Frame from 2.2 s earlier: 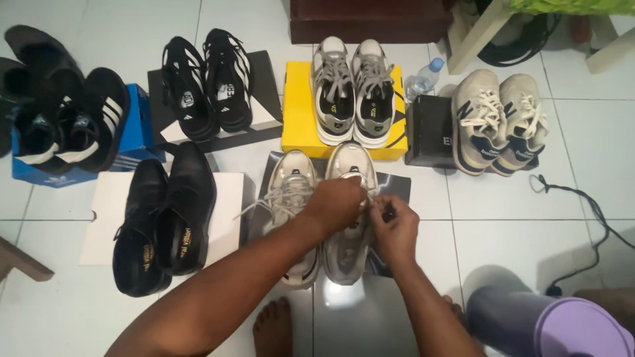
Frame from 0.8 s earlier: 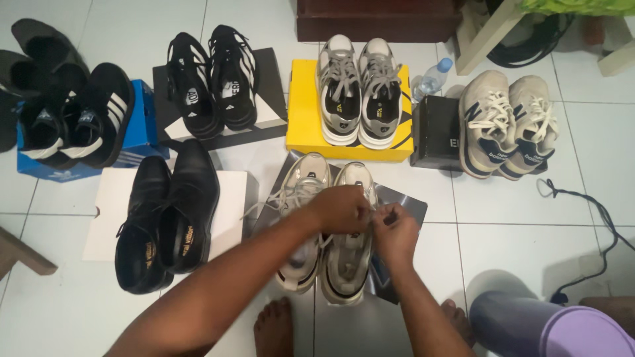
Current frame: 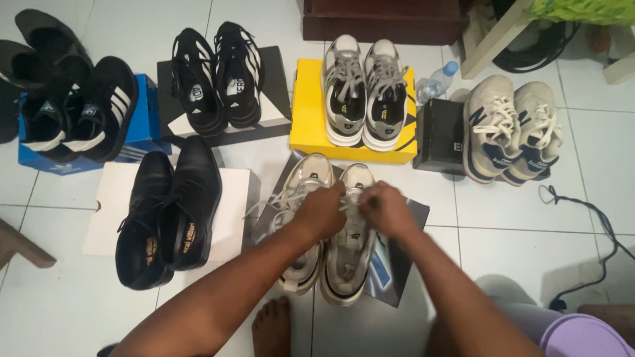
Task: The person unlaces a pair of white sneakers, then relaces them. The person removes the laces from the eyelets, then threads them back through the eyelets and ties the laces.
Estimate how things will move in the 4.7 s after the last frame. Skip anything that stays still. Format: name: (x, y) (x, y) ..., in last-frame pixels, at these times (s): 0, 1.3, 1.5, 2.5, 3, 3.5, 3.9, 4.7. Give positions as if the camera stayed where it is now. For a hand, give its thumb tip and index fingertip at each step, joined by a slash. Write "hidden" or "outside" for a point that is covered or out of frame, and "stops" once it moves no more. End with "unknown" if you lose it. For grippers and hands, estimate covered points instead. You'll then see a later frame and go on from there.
white sneaker: (349, 236) (351, 236) (352, 236) (353, 232) (355, 233) (355, 236) (361, 248) (360, 233)
white shoelace: (354, 203) (353, 202) (354, 202) (399, 205) (393, 202) (352, 200) (371, 213) (365, 209)
left hand: (339, 213)/(341, 194) (347, 208)/(341, 205) (344, 206)/(341, 203) (346, 204)/(341, 203) (342, 205)/(339, 204) (347, 205)/(344, 199) (357, 211)/(354, 210) (354, 218)/(359, 205)
right hand: (362, 210)/(362, 203) (354, 212)/(364, 201) (371, 213)/(371, 206) (494, 220)/(491, 213) (427, 197)/(429, 193) (357, 207)/(364, 201) (387, 231)/(387, 224) (367, 204)/(373, 197)

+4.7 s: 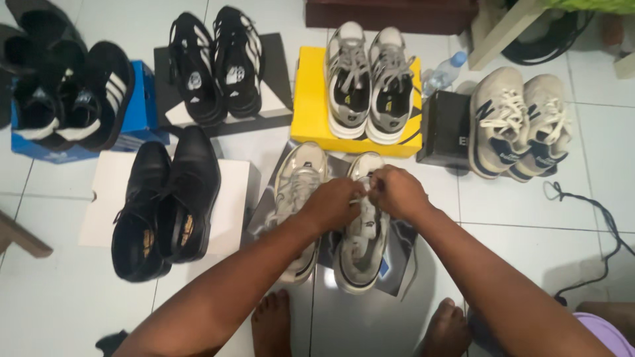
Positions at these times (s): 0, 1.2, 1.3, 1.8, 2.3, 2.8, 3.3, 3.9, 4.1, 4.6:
white sneaker: (362, 224) (362, 241) (363, 243) (383, 261) (383, 261) (383, 261) (379, 246) (390, 247) (394, 252) (410, 253)
white shoelace: (368, 200) (379, 228) (379, 228) (456, 292) (486, 238) (388, 242) (421, 283) stops
dark shoebox with lightning print: (332, 219) (332, 219) (332, 219) (332, 219) (332, 219) (332, 219) (332, 219) (354, 235) (357, 239) (354, 235)
left hand: (357, 209)/(362, 196) (361, 233)/(372, 202) (358, 234)/(360, 210) (463, 256)/(464, 196) (442, 324)/(449, 334) (355, 314)/(358, 320) (374, 253)/(350, 212) (389, 276)/(357, 232) (392, 280)/(361, 236) (396, 279)/(373, 234)
right hand: (371, 195)/(377, 187) (457, 296)/(454, 304) (530, 266)/(520, 269) (545, 346)/(545, 344) (620, 143)/(616, 138) (429, 178)/(430, 177) (407, 254)/(428, 244) (427, 254)/(435, 222) (430, 263)/(438, 230) (431, 263)/(438, 235)

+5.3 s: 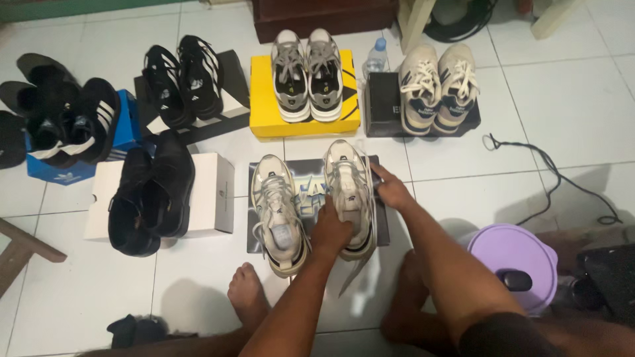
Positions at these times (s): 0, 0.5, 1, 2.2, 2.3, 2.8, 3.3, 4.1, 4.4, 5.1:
white sneaker: (278, 214) (278, 214) (266, 204) (258, 206) (258, 208) (255, 208) (264, 206) (258, 206) (258, 206) (264, 203)
white shoelace: (275, 196) (275, 196) (267, 191) (262, 191) (263, 192) (264, 186) (275, 189) (269, 188) (273, 194) (276, 190)
left hand: (346, 224)/(323, 194) (250, 167)/(251, 153) (257, 217)/(253, 191) (251, 213)/(251, 202) (250, 213)/(250, 200) (267, 216)/(266, 197) (279, 213)/(278, 207) (280, 211)/(273, 211) (275, 211)/(269, 210) (276, 206)/(278, 207)
right hand: (375, 183)/(371, 164) (327, 181)/(323, 177) (288, 207)/(292, 198) (277, 209)/(275, 196) (278, 208)/(277, 196) (285, 197)/(285, 189) (289, 212)/(289, 208) (284, 221)/(287, 211) (280, 217)/(288, 214) (286, 216)/(293, 212)

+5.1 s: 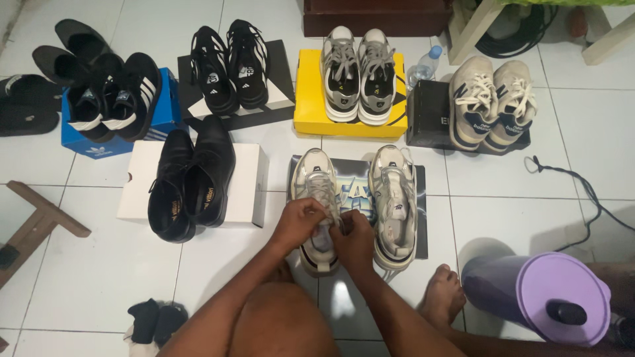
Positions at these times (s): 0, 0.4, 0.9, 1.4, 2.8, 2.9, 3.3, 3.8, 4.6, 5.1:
white sneaker: (316, 211) (314, 216) (312, 214) (304, 219) (302, 211) (303, 212) (300, 211) (305, 213) stops
white shoelace: (323, 197) (323, 202) (319, 199) (303, 204) (306, 196) (305, 197) (304, 199) (307, 201) (311, 199) (311, 197)
left hand: (325, 214)/(325, 216) (323, 220)/(323, 222) (310, 208)/(311, 217) (305, 202)/(310, 201) (300, 223)/(296, 215) stops
right hand: (333, 225)/(341, 221) (332, 225)/(341, 223) (335, 226)/(342, 224) (344, 234)/(345, 223) (299, 217)/(299, 217) (301, 213)/(303, 214) (302, 212)/(307, 206) (307, 217)/(307, 198) (324, 202)/(322, 190) (298, 219)/(308, 217)

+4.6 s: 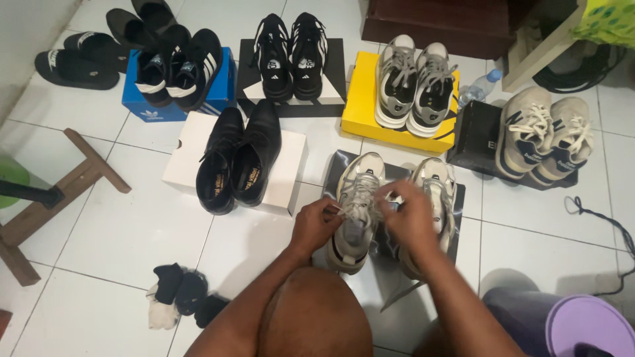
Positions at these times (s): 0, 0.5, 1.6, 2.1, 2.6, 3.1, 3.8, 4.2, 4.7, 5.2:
white shoelace: (359, 200) (357, 198) (351, 199) (374, 204) (370, 203) (369, 205) (369, 208) (366, 206) (367, 206) (356, 200)
left hand: (341, 217)/(337, 208) (341, 217)/(336, 209) (311, 192)/(320, 196) (377, 232)/(380, 219) (366, 224)/(355, 215) (357, 220)/(359, 220) (372, 231)/(365, 220) (333, 232)/(330, 230) (364, 231)/(363, 219) (353, 263)/(364, 251)
right hand: (374, 205)/(374, 193) (341, 217)/(350, 217) (373, 217)/(384, 209) (381, 226)/(389, 209) (383, 227)/(392, 209) (378, 227)/(390, 210) (377, 227)/(386, 216) (383, 225)/(390, 215) (374, 224)/(382, 214) (377, 224)/(383, 216)

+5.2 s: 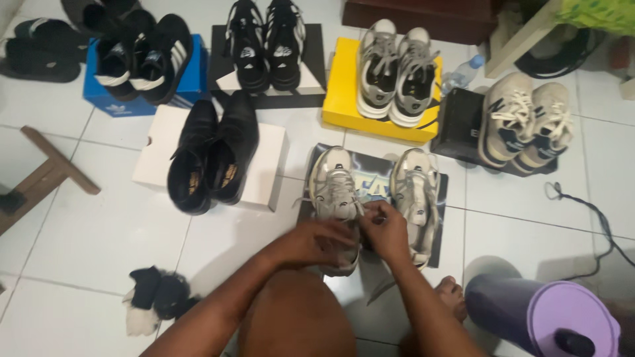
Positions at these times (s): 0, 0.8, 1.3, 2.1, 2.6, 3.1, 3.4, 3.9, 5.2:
white shoelace: (340, 194) (341, 193) (340, 196) (339, 195) (331, 197) (328, 196) (329, 194) (334, 195) (342, 196)
left hand: (338, 260)/(349, 247) (319, 218)/(334, 203) (322, 217)/(325, 207) (300, 248)/(297, 212) (321, 218)/(319, 201) (319, 216)/(315, 192) (318, 215)/(317, 196) (321, 216)/(321, 198) (323, 217)/(325, 202)
right hand: (363, 219)/(368, 210) (357, 222)/(350, 200) (351, 228)/(350, 206) (344, 222)/(352, 200) (333, 221)/(333, 208) (331, 227)/(332, 213) (328, 217)/(328, 213) (325, 215)/(332, 213) (328, 224)/(333, 224)

